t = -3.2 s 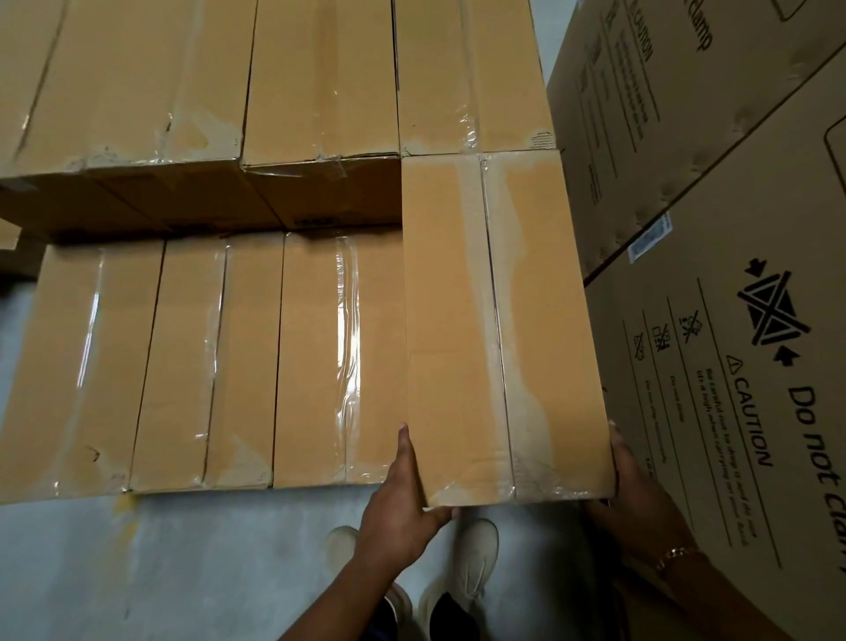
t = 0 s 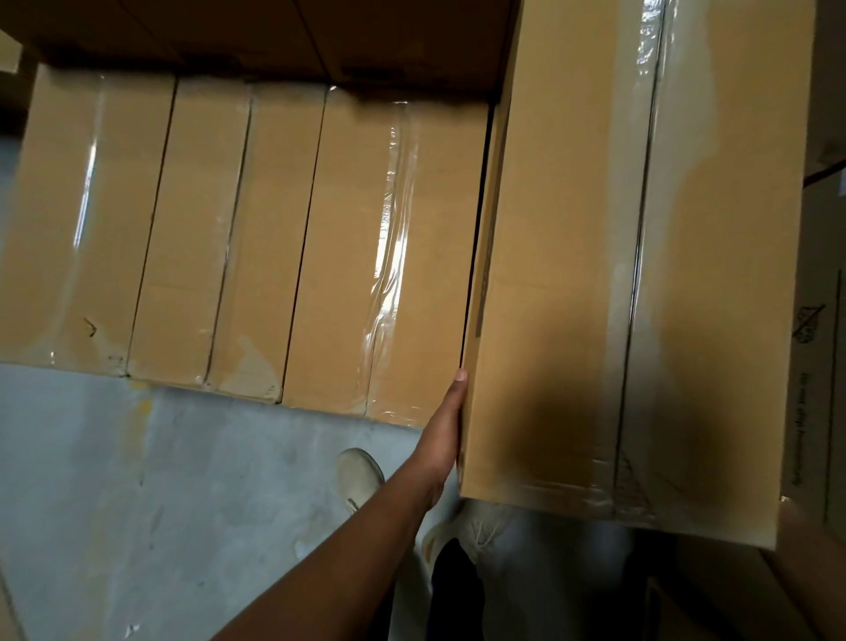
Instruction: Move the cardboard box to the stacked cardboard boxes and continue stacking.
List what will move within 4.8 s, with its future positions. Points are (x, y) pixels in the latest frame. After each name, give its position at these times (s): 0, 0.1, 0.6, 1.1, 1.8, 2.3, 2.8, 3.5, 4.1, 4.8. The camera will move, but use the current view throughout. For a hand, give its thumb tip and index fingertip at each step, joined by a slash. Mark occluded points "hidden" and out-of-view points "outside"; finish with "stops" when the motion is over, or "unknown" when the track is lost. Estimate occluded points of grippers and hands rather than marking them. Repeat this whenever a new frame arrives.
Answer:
cardboard box with wide pale tape marks: (641, 238) (633, 231) (625, 256) (612, 266) (618, 193) stops
left hand: (465, 370)/(498, 378) (462, 360)/(493, 374) (520, 276)/(489, 271) (538, 319)/(481, 299) unknown

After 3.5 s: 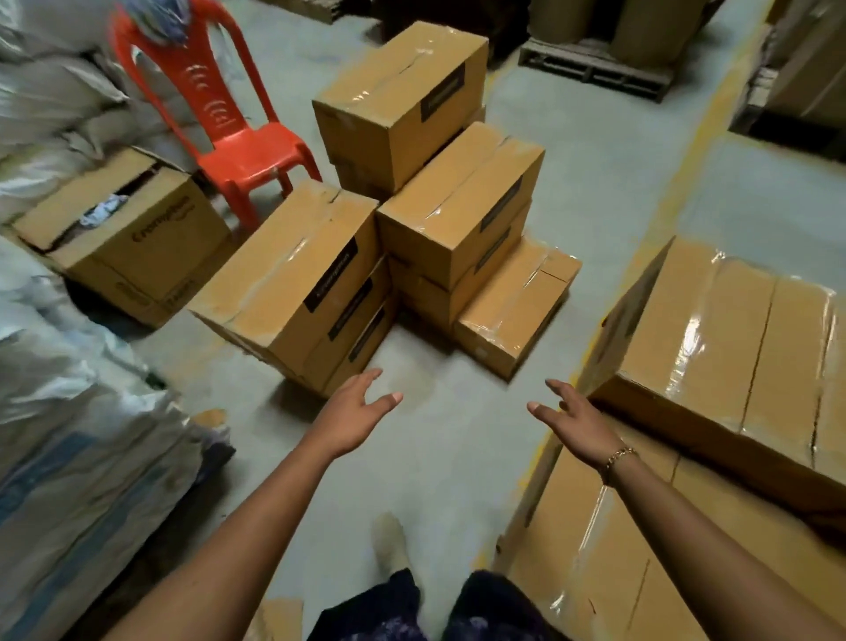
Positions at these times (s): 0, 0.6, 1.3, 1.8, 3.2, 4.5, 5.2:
cardboard box with a slit flap: (516, 301) (516, 301) (518, 299) (522, 305) (593, 213) outside outside
left hand: (399, 389)/(381, 363) (479, 306)/(470, 300) (486, 317)/(478, 307) (497, 310)/(483, 308) (531, 198)/(507, 195) outside outside
right hand: (528, 400)/(543, 377) (534, 326)/(548, 332) (519, 337)/(528, 355) (535, 324)/(546, 341) (607, 243)/(641, 258) outside outside

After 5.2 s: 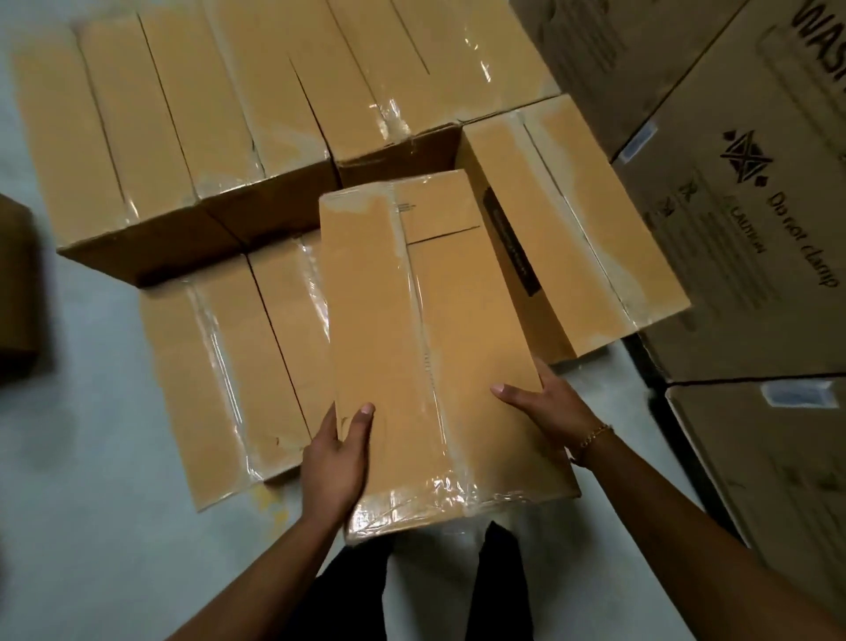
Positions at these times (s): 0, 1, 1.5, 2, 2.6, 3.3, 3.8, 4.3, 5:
cardboard box with a slit flap: (430, 350) (459, 309) (458, 309) (454, 278) (450, 270) (448, 266) (445, 259) stops
left hand: (366, 398)/(343, 398) (487, 415)/(421, 392) (485, 457)/(427, 410) (478, 426)/(424, 374) (474, 411)/(419, 360) (467, 407)/(417, 357) (476, 407)/(415, 366) (352, 465)/(266, 422) outside
right hand: (492, 384)/(516, 351) (554, 381)/(561, 343) (567, 420)/(586, 355) (560, 382)/(580, 320) (558, 369)/(568, 317) (555, 369)/(569, 316) (550, 385)/(560, 321) (476, 414)/(474, 318) outside

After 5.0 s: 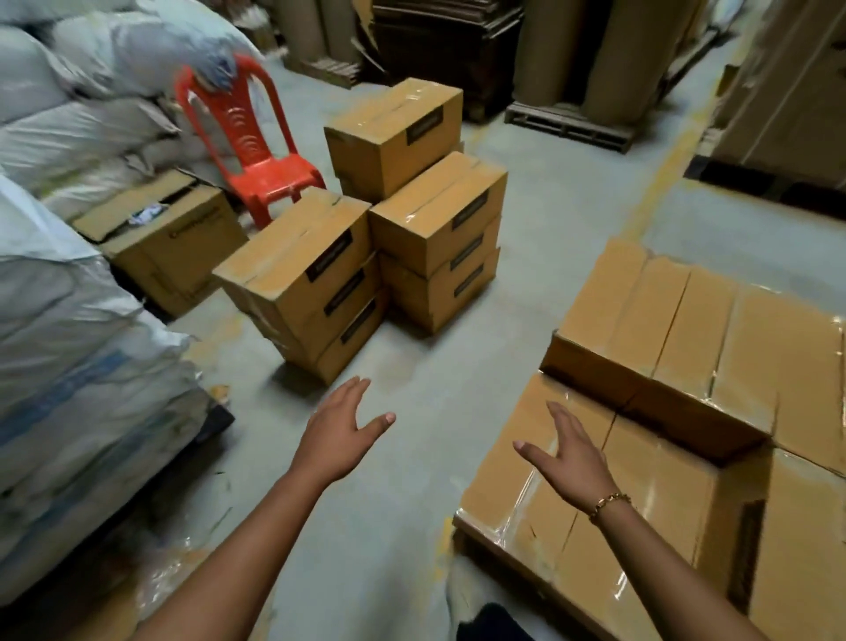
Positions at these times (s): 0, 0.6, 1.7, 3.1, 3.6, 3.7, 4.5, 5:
cardboard box with wrinkled clear tape: (293, 258) (293, 258) (311, 260) (306, 259) (367, 333) (384, 349) (577, 552) (614, 583)
left hand: (391, 410)/(368, 375) (340, 265)/(326, 254) (253, 239)/(240, 239) (223, 247)/(224, 250) (270, 307)/(277, 306) (288, 321)/(295, 320) (505, 524)/(500, 512) (572, 569)/(563, 555)
right hand: (517, 438)/(548, 398) (417, 280)/(437, 266) (294, 256)/(308, 266) (281, 266)/(317, 261) (320, 355)/(367, 350) (338, 376)/(383, 371) outside/(638, 634) outside

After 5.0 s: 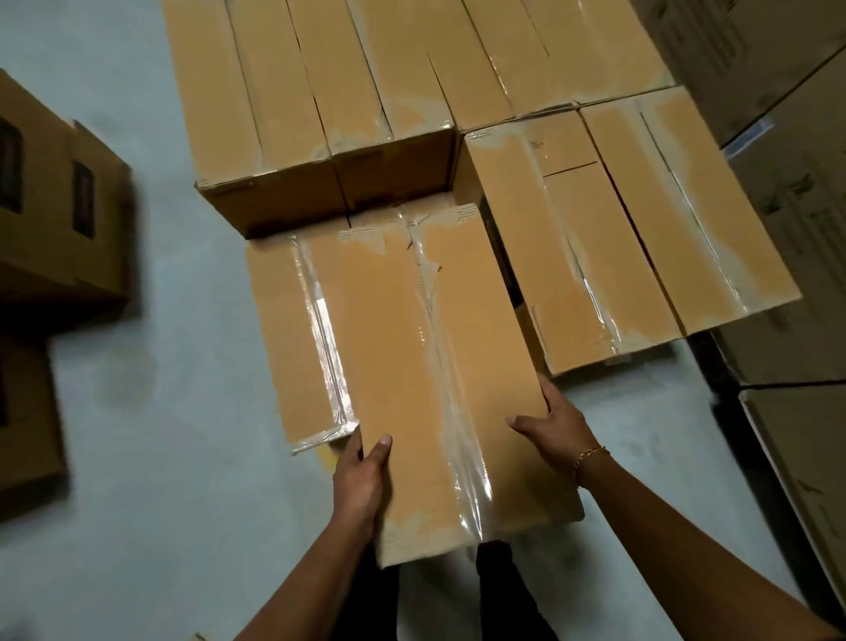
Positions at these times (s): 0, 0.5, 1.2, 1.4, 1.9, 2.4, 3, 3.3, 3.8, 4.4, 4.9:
cardboard box with wrinkled clear tape: (443, 377) (474, 351) (471, 342) (468, 343) (455, 306) (450, 284) (449, 277) stops
left hand: (387, 434)/(377, 422) (436, 420)/(413, 405) (495, 512)/(419, 444) (479, 518)/(421, 450) (455, 464)/(406, 406) (440, 427)/(395, 368) (440, 414)/(392, 357) (438, 414)/(392, 356) (439, 414)/(392, 358) (432, 420)/(402, 379) (422, 411)/(402, 376)
right hand: (508, 419)/(525, 378) (538, 405)/(556, 360) (548, 494)/(556, 405) (556, 485)/(571, 409) (542, 425)/(570, 363) (530, 390)/(553, 329) (526, 383)/(550, 328) (525, 383)/(550, 330) (527, 386)/(550, 331) (543, 380)/(546, 327) (543, 376)/(545, 330)

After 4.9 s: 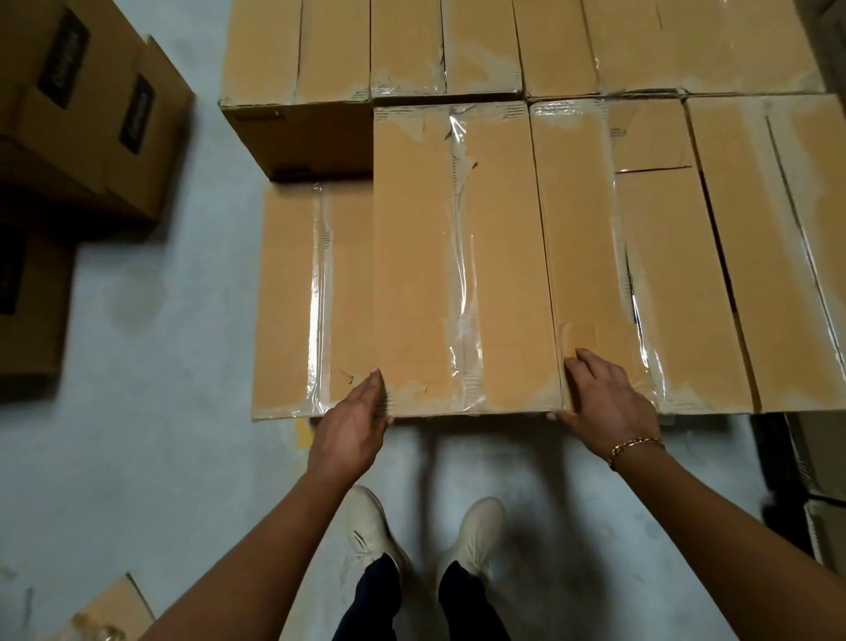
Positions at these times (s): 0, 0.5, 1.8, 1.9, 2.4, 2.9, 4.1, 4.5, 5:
cardboard box with yellowish tape: hidden outside outside outside outside outside outside (13, 316) (155, 330)
left hand: (385, 415)/(374, 367) (328, 414)/(301, 355) outside outside outside outside outside outside outside
right hand: (550, 414)/(567, 357) (541, 421)/(571, 352) outside outside outside outside outside outside (10, 454)/(96, 416)

